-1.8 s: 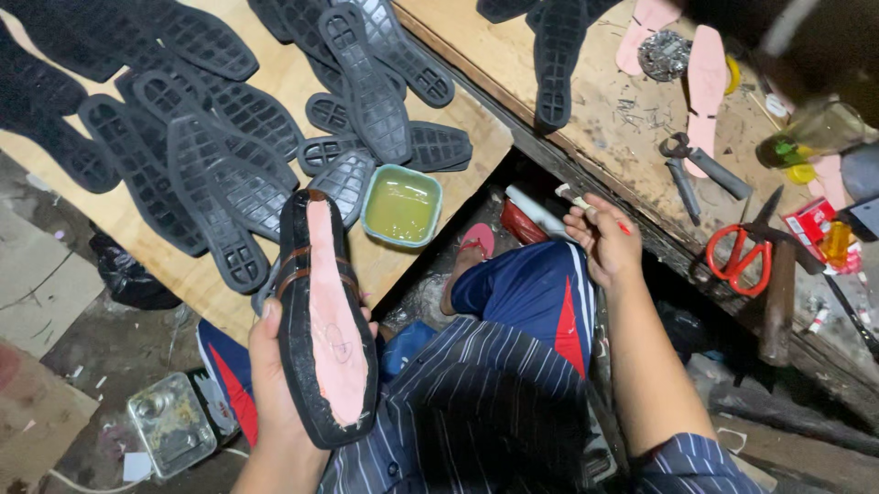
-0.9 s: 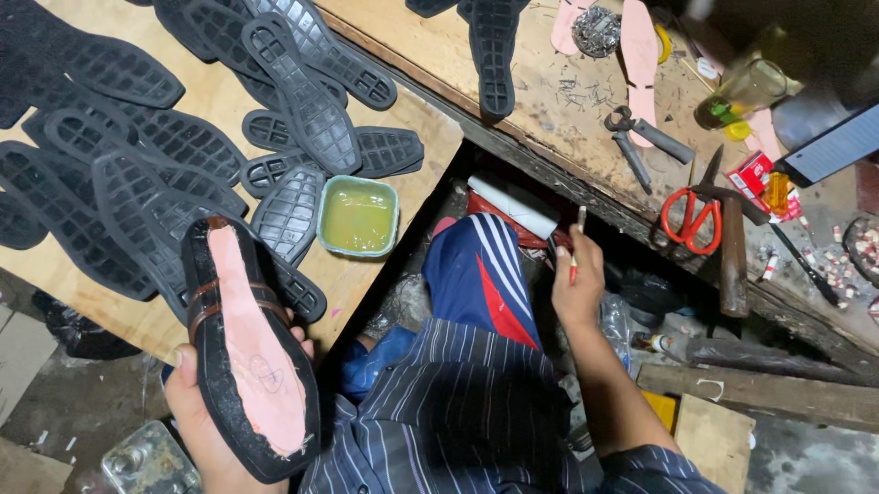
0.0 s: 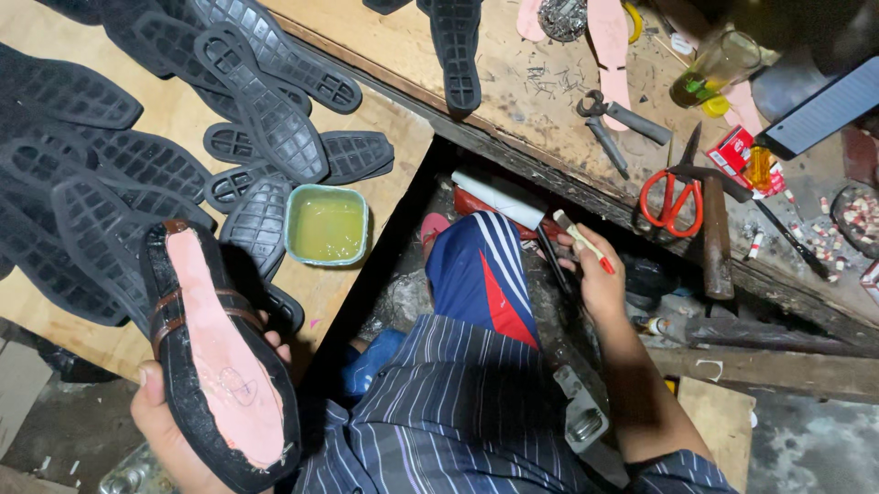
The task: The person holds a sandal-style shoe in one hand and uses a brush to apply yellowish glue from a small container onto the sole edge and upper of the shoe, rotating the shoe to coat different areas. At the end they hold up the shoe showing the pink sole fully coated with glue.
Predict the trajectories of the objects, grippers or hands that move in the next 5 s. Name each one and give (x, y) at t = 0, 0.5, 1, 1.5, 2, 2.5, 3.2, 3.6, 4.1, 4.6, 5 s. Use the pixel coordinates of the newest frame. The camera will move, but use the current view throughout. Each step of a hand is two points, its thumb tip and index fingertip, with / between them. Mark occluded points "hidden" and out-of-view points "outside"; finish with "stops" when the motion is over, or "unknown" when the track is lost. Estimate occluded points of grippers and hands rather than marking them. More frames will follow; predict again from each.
black shoe with pink sole: (220, 354) outside outside outside outside outside outside outside outside outside outside
cream brush with red tip: (584, 242) (619, 327) (594, 376) (572, 314) (272, 344) (221, 297) outside outside outside outside outside
left hand: (138, 372)/(225, 310) outside outside outside outside outside outside outside unknown
right hand: (575, 234)/(572, 213) (626, 314)/(624, 298) (621, 358)/(597, 339) (605, 338)/(595, 303) (259, 363)/(257, 336) (209, 324)/(206, 298) outside/(226, 483) outside outside outside outside

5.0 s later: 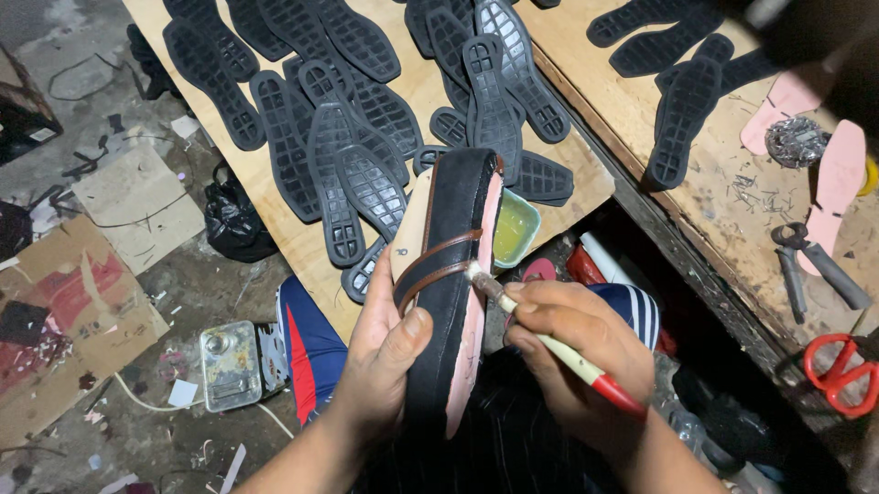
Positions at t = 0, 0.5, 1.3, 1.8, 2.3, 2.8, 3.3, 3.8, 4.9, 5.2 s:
black shoe with pink sole: (445, 288) (446, 297) (442, 295) (440, 287) (438, 273) (412, 276) (392, 271) (448, 283) (417, 249) (399, 249)
cream brush with red tip: (555, 343) (573, 328) (572, 340) (558, 343) (552, 347) (564, 242) (555, 217) (590, 300) (555, 262) (631, 286)
left hand: (420, 309)/(411, 233) (420, 314)/(416, 244) (423, 326)/(414, 234) (429, 320)/(409, 235) (433, 313)/(408, 223) (389, 288)/(397, 230) (352, 282)/(356, 239) (416, 300)/(405, 228) (418, 298)/(353, 189) (387, 273)/(348, 194)
right hand: (515, 337)/(532, 315) (534, 328)/(541, 306) (538, 343)/(541, 324) (521, 334)/(532, 312) (517, 342)/(524, 321) (546, 249)/(544, 231) (540, 225)/(545, 211) (581, 312)/(589, 285) (546, 263)/(544, 250) (643, 303)/(623, 289)

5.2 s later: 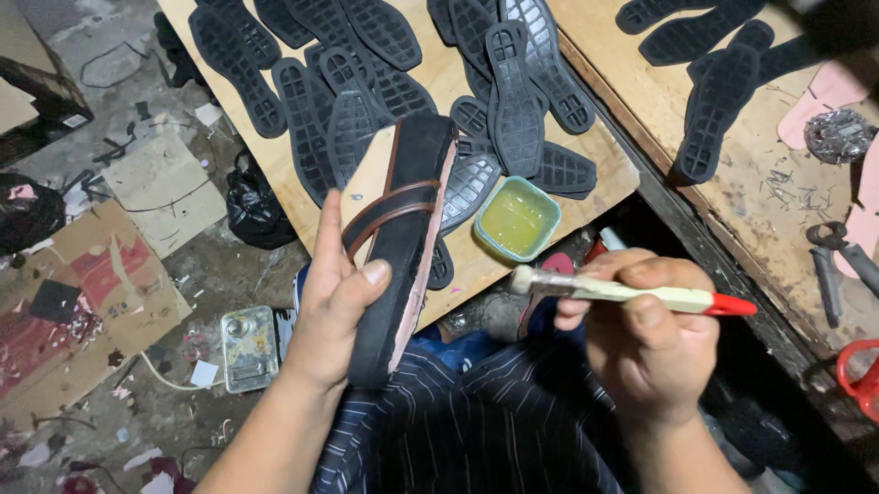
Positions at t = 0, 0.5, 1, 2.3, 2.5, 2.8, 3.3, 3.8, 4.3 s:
black shoe with pink sole: (396, 247) (452, 275) (464, 275) (446, 258) (448, 261) (446, 259) (453, 265) (447, 260) (441, 255)
cream brush with red tip: (632, 292) (573, 332) (609, 321) (556, 343) (581, 316) (563, 344) (596, 292) (580, 300) (565, 334)
left hand: (380, 272)/(347, 190) (411, 291)/(418, 225) (431, 306)/(413, 219) (433, 277)/(400, 210) (437, 276)/(399, 204) (437, 271)/(421, 207) (440, 284)/(434, 218) (443, 277)/(432, 214) (436, 264)/(428, 215)
right hand: (643, 310)/(624, 295) (531, 337)/(541, 317) (562, 319)/(573, 300) (513, 341)/(526, 321) (532, 306)/(548, 288) (515, 329)/(533, 308) (555, 291)/(563, 272) (539, 303)/(544, 282) (516, 331)/(530, 311)

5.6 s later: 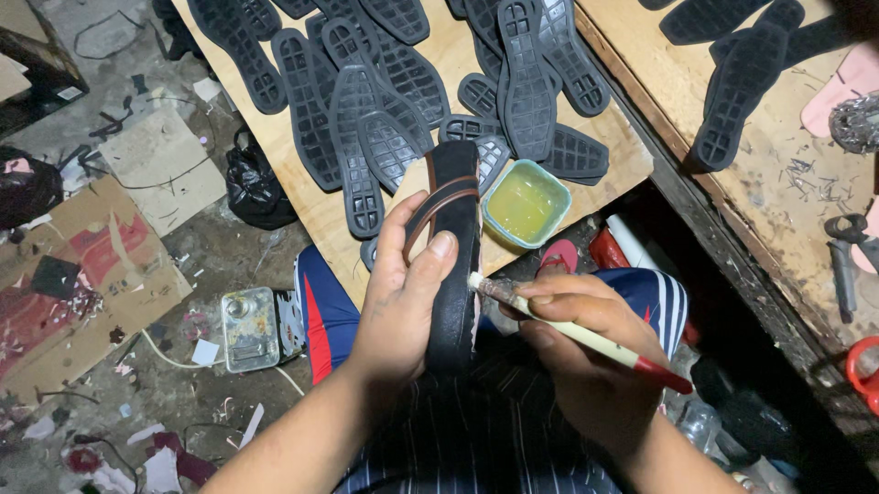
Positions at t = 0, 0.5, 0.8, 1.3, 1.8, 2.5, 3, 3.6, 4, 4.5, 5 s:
black shoe with pink sole: (448, 250) (441, 251) (448, 251) (447, 247) (444, 244) (441, 245) (439, 245) (438, 246) (433, 247) (414, 274) (432, 266)
cream brush with red tip: (577, 333) (589, 354) (585, 330) (578, 333) (577, 360) (568, 353) (563, 360) (568, 361) (551, 365) (646, 224) (619, 239)
left hand: (441, 240)/(437, 198) (430, 225)/(429, 195) (439, 227)/(437, 196) (443, 224)/(434, 191) (436, 218)/(428, 190) (433, 219)/(427, 195) (428, 213)/(419, 191) (410, 212)/(418, 195) (406, 202)/(432, 182) (341, 223)/(442, 254) (384, 372)/(438, 256)
right hand: (532, 327)/(542, 306) (539, 348)/(550, 327) (538, 326)/(546, 302) (533, 326)/(546, 305) (532, 355)/(539, 338) (521, 339)/(532, 325) (514, 350)/(528, 328) (522, 350)/(528, 337) (509, 366)/(509, 346) (591, 267)/(646, 190) (556, 308)/(627, 209)

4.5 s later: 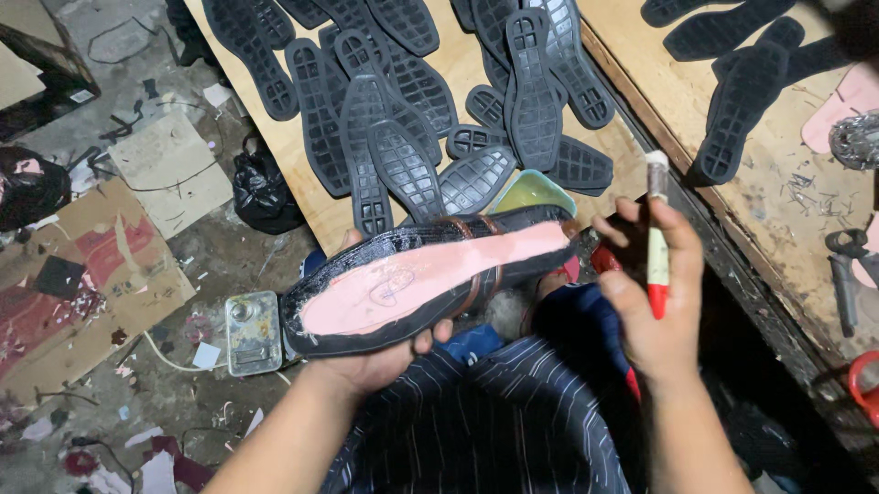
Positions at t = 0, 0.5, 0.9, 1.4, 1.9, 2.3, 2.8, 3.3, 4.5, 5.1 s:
black shoe with pink sole: (423, 281) (443, 274) (380, 270) (416, 289) (452, 285) (487, 302) (478, 302) (475, 295) (478, 292) (476, 283)
cream brush with red tip: (657, 236) (629, 251) (613, 242) (544, 216) (644, 258) (626, 359) (653, 337) (623, 349) (622, 334) (604, 345)
left hand: (351, 229)/(451, 262) (397, 379)/(450, 264) (409, 324)/(392, 257) (455, 354)/(415, 235) (483, 350)/(437, 219) (515, 369)/(481, 236) (501, 357)/(487, 238) (500, 352)/(475, 234) (501, 348)/(475, 226) (503, 337)/(466, 217)
right hand: (601, 278)/(657, 203) (565, 318)/(636, 221) (578, 262)/(595, 213) (534, 219)/(539, 205) (616, 261)/(619, 243) (586, 355)/(618, 334) (597, 336)/(624, 316) (572, 347)/(593, 325) (573, 325)/(593, 305) (554, 333)/(573, 318)

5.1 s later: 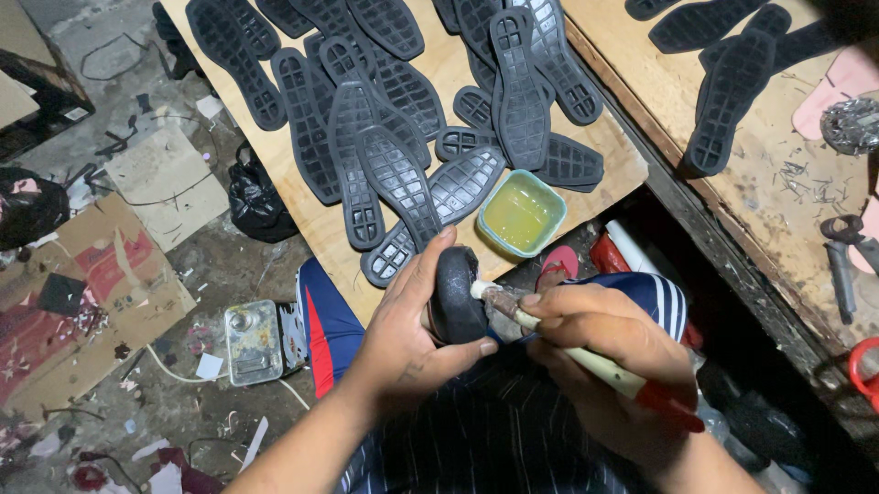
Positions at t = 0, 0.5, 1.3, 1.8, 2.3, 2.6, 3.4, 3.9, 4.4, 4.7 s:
black shoe with pink sole: (459, 295) (460, 293) (453, 294) (459, 295) (456, 294) (453, 296) (407, 313) (399, 277) (456, 293) (452, 292)
cream brush with red tip: (584, 357) (574, 370) (555, 378) (560, 372) (554, 376) (578, 358) (543, 220) (605, 250) (645, 237) (670, 251)
left hand: (488, 348)/(446, 228) (494, 344)/(441, 227) (492, 346)/(440, 232) (495, 347)/(445, 234) (494, 349)/(444, 232) (489, 354)/(440, 234) (339, 276)/(392, 254) (363, 279)/(402, 230) (444, 336)/(457, 230) (439, 343)/(449, 233)
right hand: (535, 346)/(552, 330) (519, 353)/(538, 336) (516, 358)/(524, 342) (517, 353)/(532, 343) (516, 350)/(528, 342) (535, 345)/(543, 333) (530, 229)/(540, 214) (599, 238)/(593, 232) (626, 244)/(649, 221) (647, 255)/(659, 231)

